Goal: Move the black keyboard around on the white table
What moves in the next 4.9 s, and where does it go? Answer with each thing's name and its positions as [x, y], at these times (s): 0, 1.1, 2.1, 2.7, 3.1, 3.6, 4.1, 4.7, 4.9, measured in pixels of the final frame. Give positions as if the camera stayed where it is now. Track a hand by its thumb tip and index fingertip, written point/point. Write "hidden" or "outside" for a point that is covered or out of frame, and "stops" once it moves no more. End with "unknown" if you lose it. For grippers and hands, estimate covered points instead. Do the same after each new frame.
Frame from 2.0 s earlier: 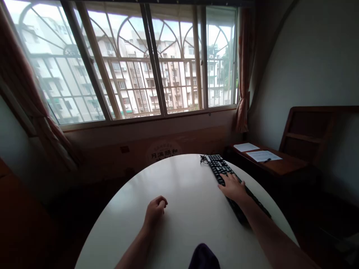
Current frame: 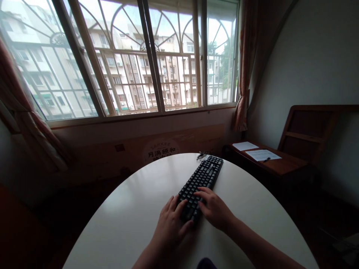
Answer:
black wired keyboard: [201, 182] [192, 188] [200, 185] [206, 179] [205, 178] [199, 180] [186, 190] stops
left hand: [189, 221]/[186, 201] [193, 222]/[197, 224] [157, 199]/[161, 201] [156, 205]/[155, 196] [158, 205]/[156, 196] [143, 198]/[141, 193] [135, 197]/[138, 195] [133, 197]/[138, 202] [140, 198]/[142, 204]
right hand: [200, 202]/[195, 194] [198, 207]/[200, 190] [225, 219]/[206, 197] [234, 191]/[227, 178] [223, 190]/[223, 180] [222, 191]/[219, 180] [219, 195]/[213, 179] [227, 193]/[227, 174] [229, 193]/[227, 174]

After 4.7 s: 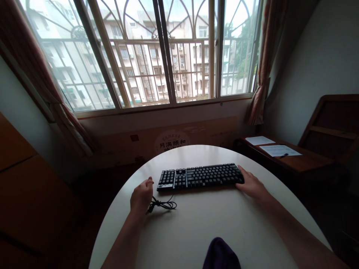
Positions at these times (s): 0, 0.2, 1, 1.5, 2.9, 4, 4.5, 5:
black wired keyboard: [200, 177] [200, 177] [200, 176] [176, 184] [161, 200] [155, 195] [146, 196] [143, 198]
left hand: [150, 179]/[154, 184] [156, 181]/[158, 186] [157, 185]/[154, 182] [166, 187]/[160, 183] [162, 183]/[155, 180] [176, 202]/[165, 186] [159, 208]/[152, 186] [156, 199]/[144, 186]
right hand: [238, 183]/[239, 165] [241, 183]/[240, 165] [245, 181]/[239, 171] [223, 196]/[216, 200] [199, 225]/[188, 219] [203, 210]/[196, 210] [203, 208]/[198, 210] [205, 209]/[200, 209]

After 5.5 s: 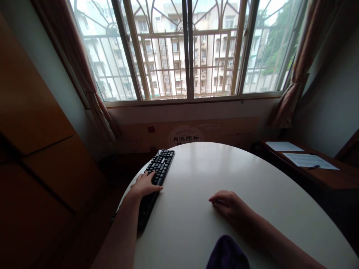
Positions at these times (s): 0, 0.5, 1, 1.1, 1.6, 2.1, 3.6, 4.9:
left hand: [161, 186]/[154, 171] [161, 177]/[151, 170] [159, 176]/[151, 171] [159, 177]/[151, 171] [198, 188]/[194, 176] [204, 189]/[198, 182] [201, 190]/[197, 179] [152, 172]/[143, 175]
right hand: [214, 203]/[209, 203] [214, 203]/[209, 203] [215, 203]/[209, 203] [215, 202]/[209, 202] [219, 195]/[212, 191] [212, 198]/[208, 187] [215, 200]/[209, 189] unknown

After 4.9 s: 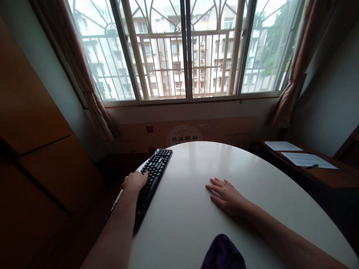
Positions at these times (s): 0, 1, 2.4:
black wired keyboard: [146, 183] [149, 180] [202, 199]
left hand: [148, 171]/[139, 175] [152, 167]/[142, 176] [186, 178]/[183, 180]

